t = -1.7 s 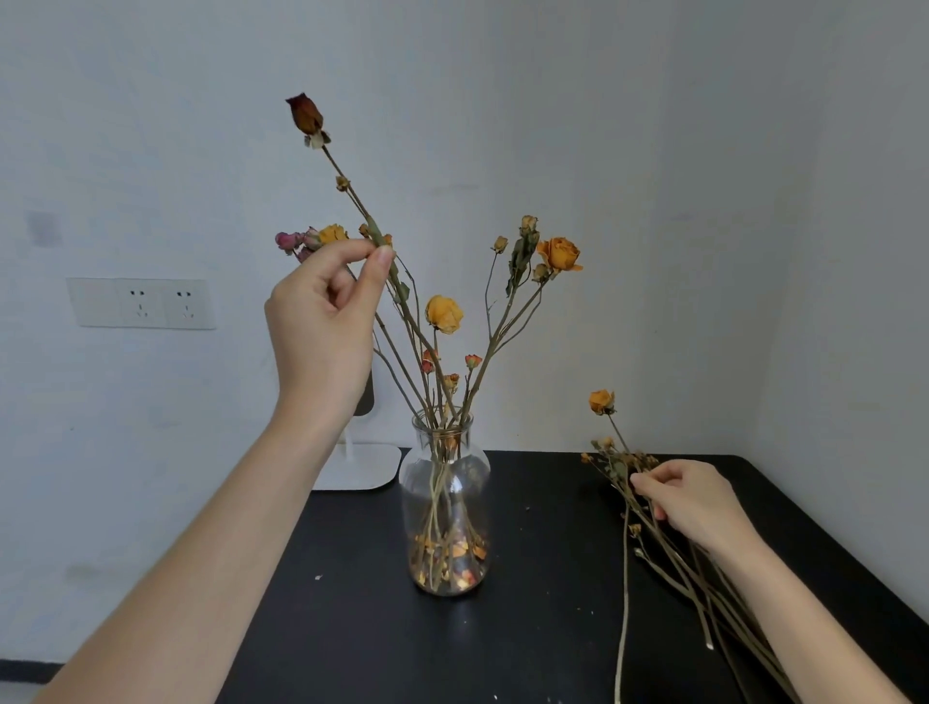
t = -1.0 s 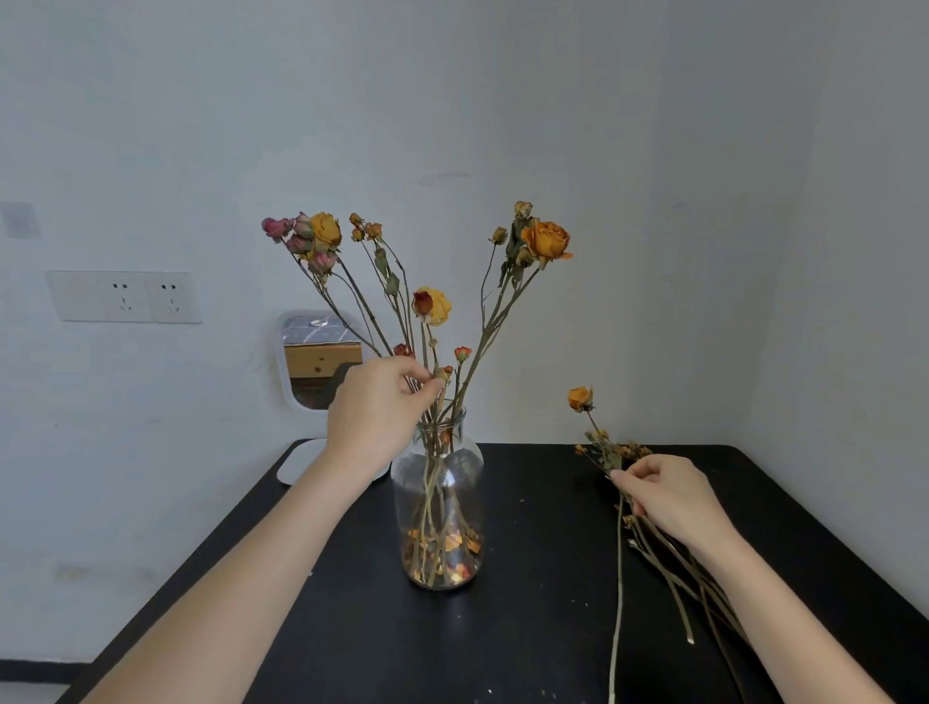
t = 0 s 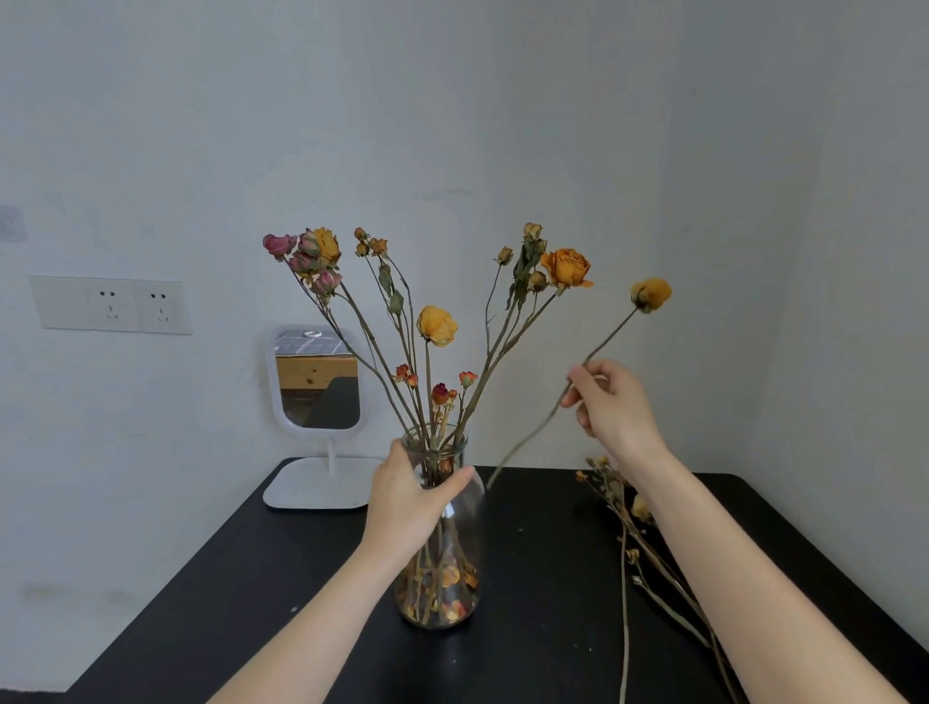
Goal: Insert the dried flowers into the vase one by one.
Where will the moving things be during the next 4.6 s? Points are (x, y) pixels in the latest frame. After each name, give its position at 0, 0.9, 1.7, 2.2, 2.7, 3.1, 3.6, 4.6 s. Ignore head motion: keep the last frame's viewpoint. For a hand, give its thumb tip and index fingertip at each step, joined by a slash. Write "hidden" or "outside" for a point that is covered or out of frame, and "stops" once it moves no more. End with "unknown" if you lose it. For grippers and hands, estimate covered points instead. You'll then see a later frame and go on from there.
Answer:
small yellow dried rose stem: (572, 383) (497, 372) (469, 406) (478, 385) (485, 383) (487, 383) (486, 388) (487, 391)
left hand: (474, 467)/(437, 440) (463, 471)/(429, 432) (465, 469)/(433, 438) (453, 479)/(434, 444) (449, 477)/(436, 442) (450, 474)/(433, 436) (450, 474)/(433, 441) (465, 398)/(454, 390)
right hand: (575, 367)/(566, 375) (496, 361)/(491, 363) (453, 415)/(459, 424) (479, 372)/(470, 383) (491, 342)/(471, 376) (478, 362)/(471, 362) (495, 335)/(476, 376) (493, 373)/(472, 384)

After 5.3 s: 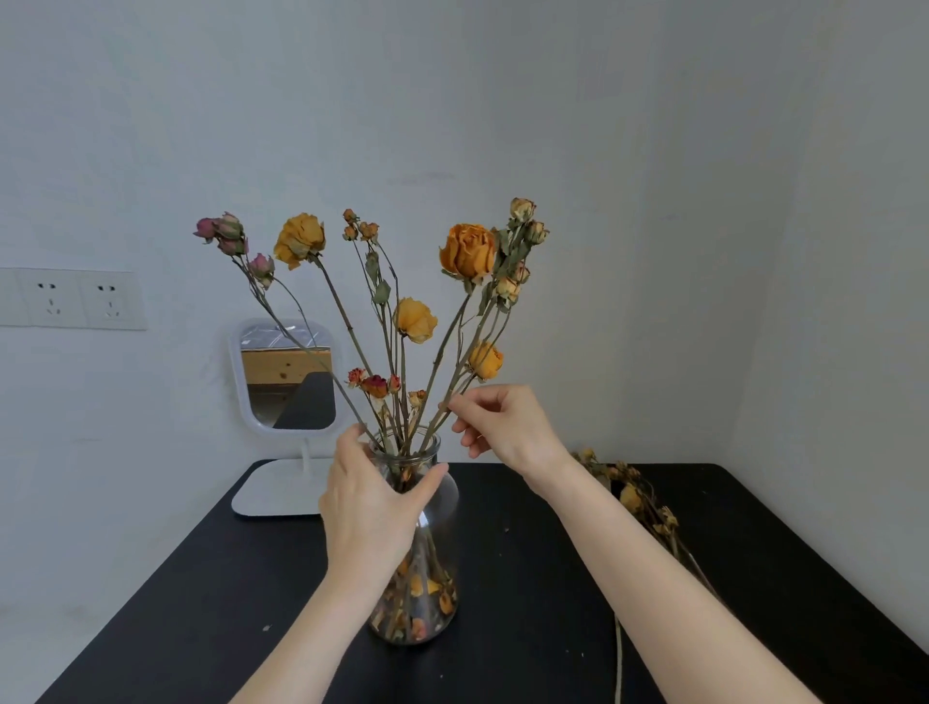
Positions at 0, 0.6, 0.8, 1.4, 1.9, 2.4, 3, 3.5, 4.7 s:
small yellow dried rose stem: (447, 409) (439, 423) (431, 427) (405, 453) (400, 471) stops
pale beige dried rose on long stem: (618, 631) (618, 631) (618, 631) (618, 631) (618, 631) (618, 631) (717, 608) (682, 609) (660, 564)
thin dried sprig with small buds: hidden hidden hidden hidden hidden (702, 631) (690, 611) (687, 573) (667, 541)
left hand: (447, 467)/(369, 419) (439, 482)/(378, 416) (429, 483)/(383, 420) (429, 476)/(385, 415) (529, 607)/(532, 591) (629, 598)/(605, 605) (608, 576)/(603, 599) (591, 577)/(587, 599) (547, 497)/(563, 522)
right hand: (446, 395)/(437, 409) (435, 408)/(432, 421) (427, 412)/(427, 426) (402, 437)/(397, 439) (553, 469)/(549, 471) (677, 584)/(679, 584) (669, 582)/(682, 586) (672, 562)/(679, 570) (653, 529)/(656, 538)

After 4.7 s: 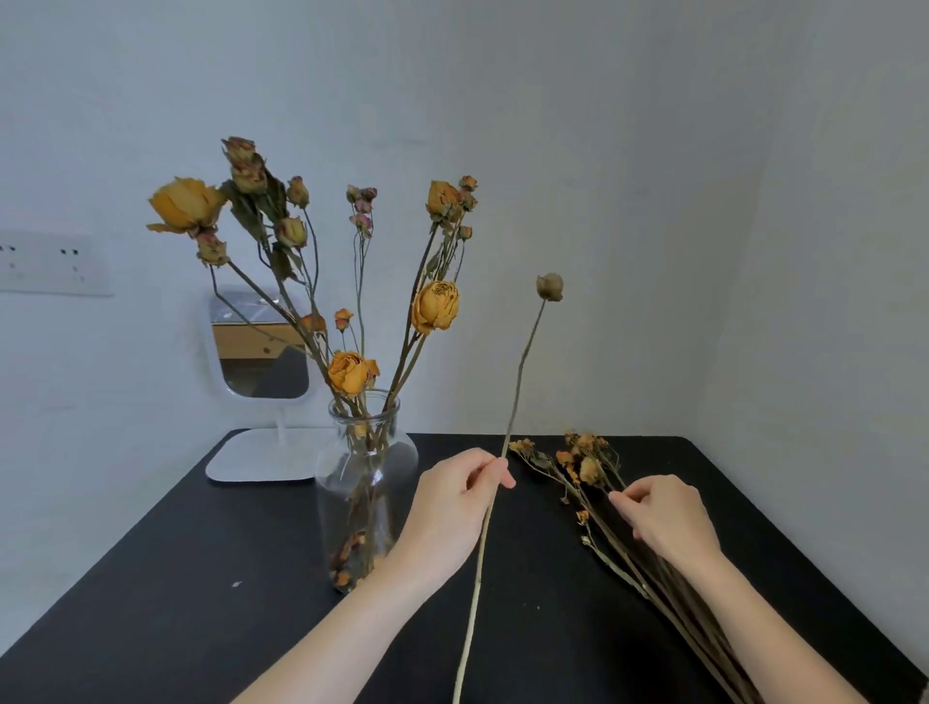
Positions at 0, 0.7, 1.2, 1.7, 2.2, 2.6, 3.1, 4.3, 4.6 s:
pale beige dried rose on long stem: (501, 464) (315, 149) (324, 180) (337, 180) (345, 174) (345, 183) (372, 245) (355, 344) (355, 344)
thin dried sprig with small buds: (621, 504) (569, 477) (554, 478) (550, 481) (546, 484) (546, 487) (543, 490) (528, 502) (508, 483)
left hand: (501, 458)/(516, 481) (327, 187)/(356, 212) (328, 204)/(347, 218) (337, 213)/(351, 220) (342, 196)/(353, 205) (341, 196)/(352, 208) (370, 266)/(369, 301) (354, 397)/(331, 388) (389, 455)/(331, 431)
right hand: (609, 492)/(612, 501) (554, 471)/(558, 474) (534, 463)/(539, 477) (532, 468)/(535, 476) (526, 470)/(529, 478) (526, 474)/(531, 485) (523, 478)/(527, 492) (505, 474)/(506, 486) (487, 444)/(486, 456)

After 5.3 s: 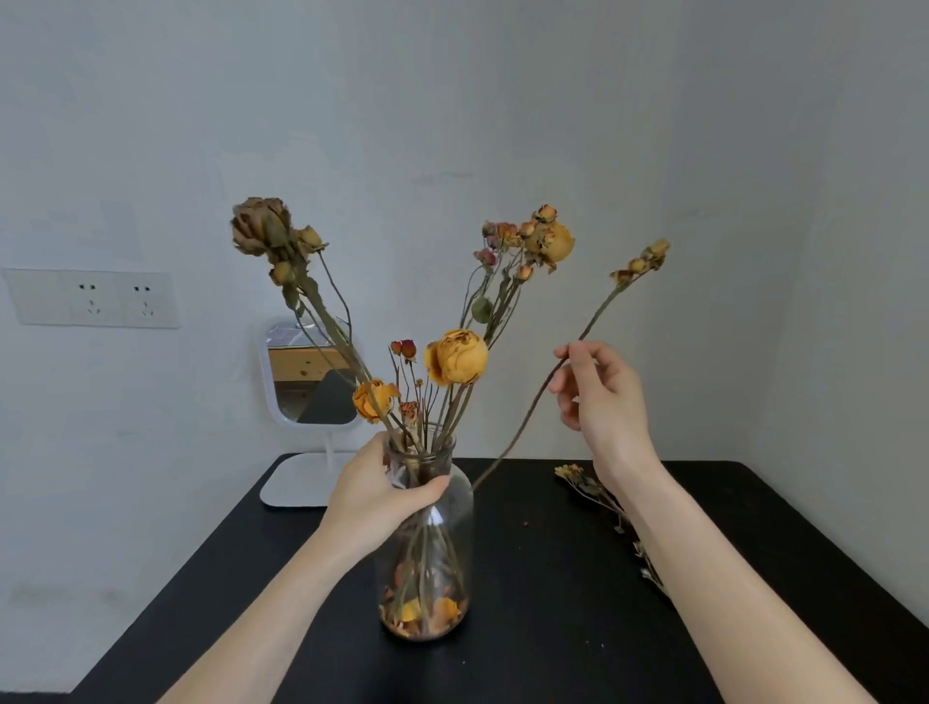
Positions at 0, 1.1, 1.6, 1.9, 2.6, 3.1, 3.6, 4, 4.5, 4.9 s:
clear glass vase: (424, 549) (422, 544) (419, 548) (418, 546) (418, 547) (420, 525) stops
thin dried sprig with small buds: (559, 367) (496, 329) (425, 380) (418, 433) (406, 453) (412, 468) stops
large yellow-pink dried rose stem: hidden hidden (699, 581) (699, 581) (699, 581) (699, 581) (699, 581) (699, 581) (779, 604) (766, 585)
branched dried stem with buds and leaves: (723, 576) (723, 576) (723, 576) (723, 576) (723, 576) (723, 576) (723, 576) (723, 576) (773, 583) (785, 567)
left hand: (449, 479)/(425, 444) (456, 475)/(405, 413) (447, 474)/(420, 428) (445, 469)/(426, 429) (428, 468)/(418, 447) (420, 507)/(363, 477) (621, 610)/(616, 599) (684, 557)/(674, 578) (706, 554)/(687, 569) (708, 555)/(688, 558)
right hand: (576, 344)/(552, 352) (490, 333)/(473, 346) (412, 377)/(410, 373) (403, 416)/(411, 420) (389, 428)/(397, 421) (445, 465)/(447, 466) (707, 537)/(709, 548) (727, 562)/(738, 571) (720, 563)/(726, 583) (731, 541)/(728, 558)

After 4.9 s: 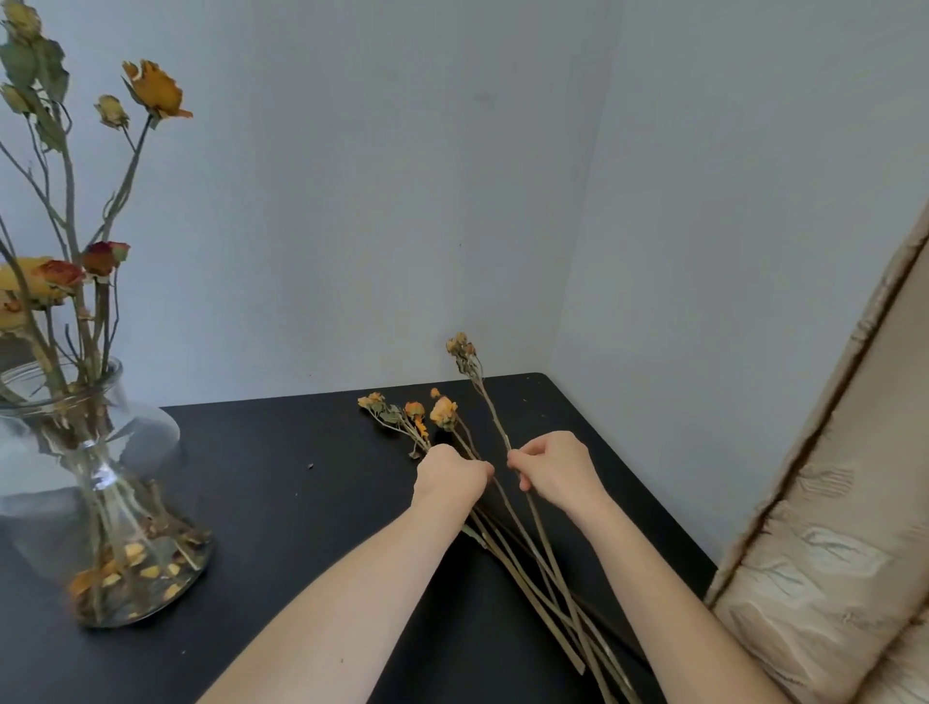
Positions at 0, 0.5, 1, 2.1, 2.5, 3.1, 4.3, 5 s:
large yellow-pink dried rose stem: (502, 501) (483, 469) (465, 470) (328, 385) outside hidden outside outside
branched dried stem with buds and leaves: (523, 479) (527, 463) (533, 447) (456, 461) (353, 487) (203, 503) (177, 516) (160, 507)
left hand: (490, 467)/(474, 473) (466, 423)/(463, 436) (453, 414)/(461, 435) (363, 307)/(377, 317) (71, 386)/(141, 394) unknown
right hand: (508, 452)/(503, 468) (524, 438)/(518, 453) (531, 417)/(522, 434) (469, 418)/(465, 439) (414, 399)/(410, 421) (337, 385)/(337, 413) (311, 395)/(315, 411) (310, 399)/(309, 421)

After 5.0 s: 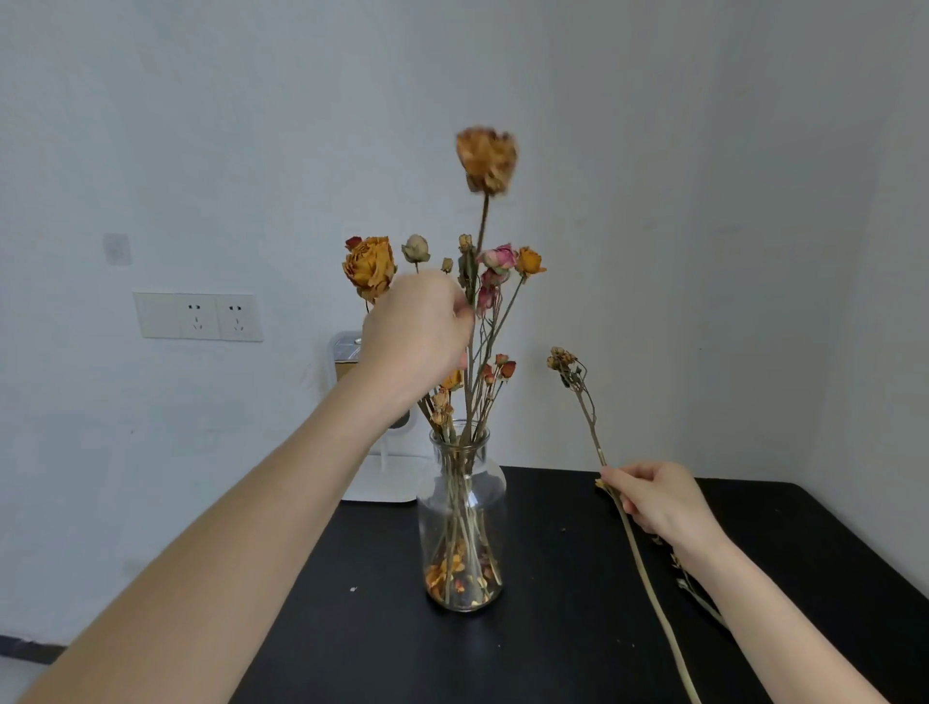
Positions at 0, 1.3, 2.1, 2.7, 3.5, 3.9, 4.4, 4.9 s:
clear glass vase: (462, 524) (462, 524) (462, 524) (474, 527) stops
large yellow-pink dried rose stem: (473, 319) (453, 411) stops
branched dried stem with buds and leaves: (618, 504) (604, 498) (607, 497) (595, 381) (633, 268) (531, 294) (521, 288) (505, 338)
left hand: (457, 299)/(464, 324) (463, 377)/(452, 380) (447, 446)/(429, 445) (503, 461)/(478, 433) (511, 467)/(482, 426) stops
right hand: (602, 468)/(600, 485) (589, 470)/(587, 482) (590, 465)/(589, 478) (595, 368)/(583, 373) (635, 263)/(617, 276) (527, 308)/(517, 309) (515, 292)/(510, 295) (489, 348)/(496, 360)

